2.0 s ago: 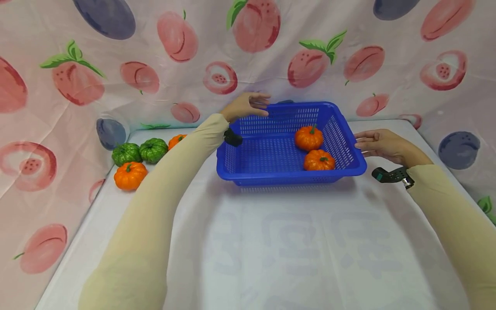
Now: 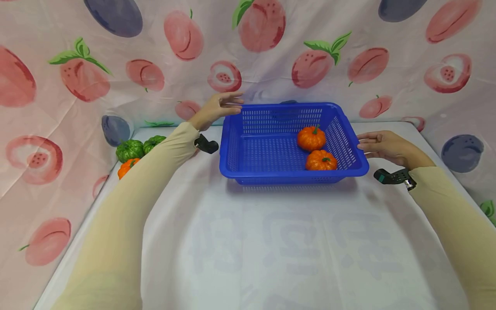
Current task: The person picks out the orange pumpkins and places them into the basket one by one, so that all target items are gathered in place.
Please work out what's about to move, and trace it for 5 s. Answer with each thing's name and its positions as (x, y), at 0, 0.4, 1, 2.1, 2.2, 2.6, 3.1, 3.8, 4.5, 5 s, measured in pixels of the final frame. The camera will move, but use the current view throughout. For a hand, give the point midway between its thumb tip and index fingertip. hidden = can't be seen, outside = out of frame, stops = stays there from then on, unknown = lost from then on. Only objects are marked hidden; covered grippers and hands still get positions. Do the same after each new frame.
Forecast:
left hand: (243, 102) (234, 102) (212, 104) (184, 119) (183, 121) (181, 127) (181, 133) stops

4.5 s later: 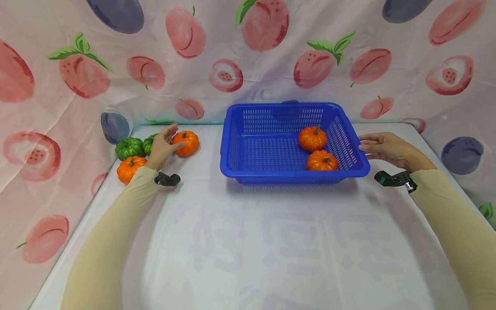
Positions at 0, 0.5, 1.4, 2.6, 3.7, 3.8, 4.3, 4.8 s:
left hand: (183, 134) (183, 134) (185, 137) (187, 141) stops

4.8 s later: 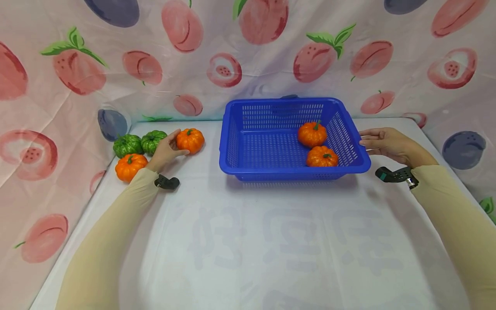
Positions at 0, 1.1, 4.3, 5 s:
small orange pumpkin: (190, 141) (190, 141) (189, 130) (189, 119)
left hand: (186, 140) (187, 140) (185, 130) (183, 120)

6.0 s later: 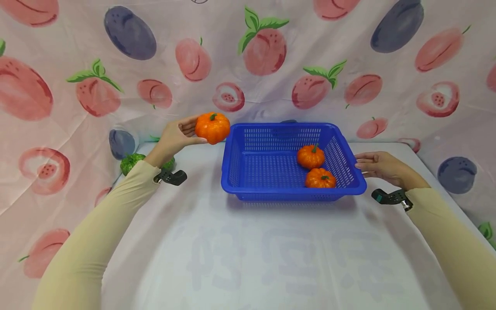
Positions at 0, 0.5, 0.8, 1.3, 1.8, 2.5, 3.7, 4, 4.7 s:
small orange pumpkin: (212, 127) (227, 125) (237, 125) (253, 127) (266, 131) (275, 138) (286, 152) (289, 157) (293, 163)
left hand: (207, 127) (222, 123) (232, 123) (250, 126) (262, 128) (272, 135) (283, 149) (286, 153) (290, 159)

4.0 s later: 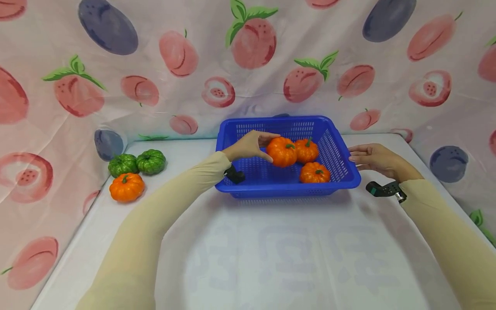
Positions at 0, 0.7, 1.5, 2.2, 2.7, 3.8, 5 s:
small orange pumpkin: (282, 152) (286, 159) (289, 158) (288, 165) (288, 169) hidden (283, 175)
left hand: (279, 149) (283, 154) (286, 154) (285, 160) (287, 164) unknown

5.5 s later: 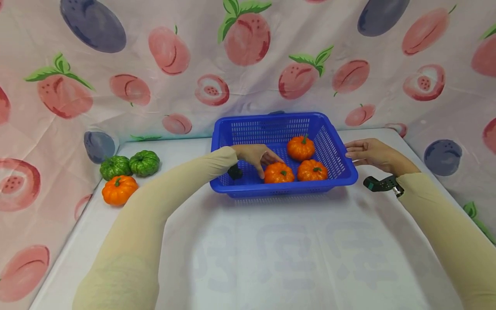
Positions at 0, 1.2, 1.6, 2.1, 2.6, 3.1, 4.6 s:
left hand: (276, 171) (275, 168) (274, 167) (271, 162) (267, 157) (266, 150) (236, 132)

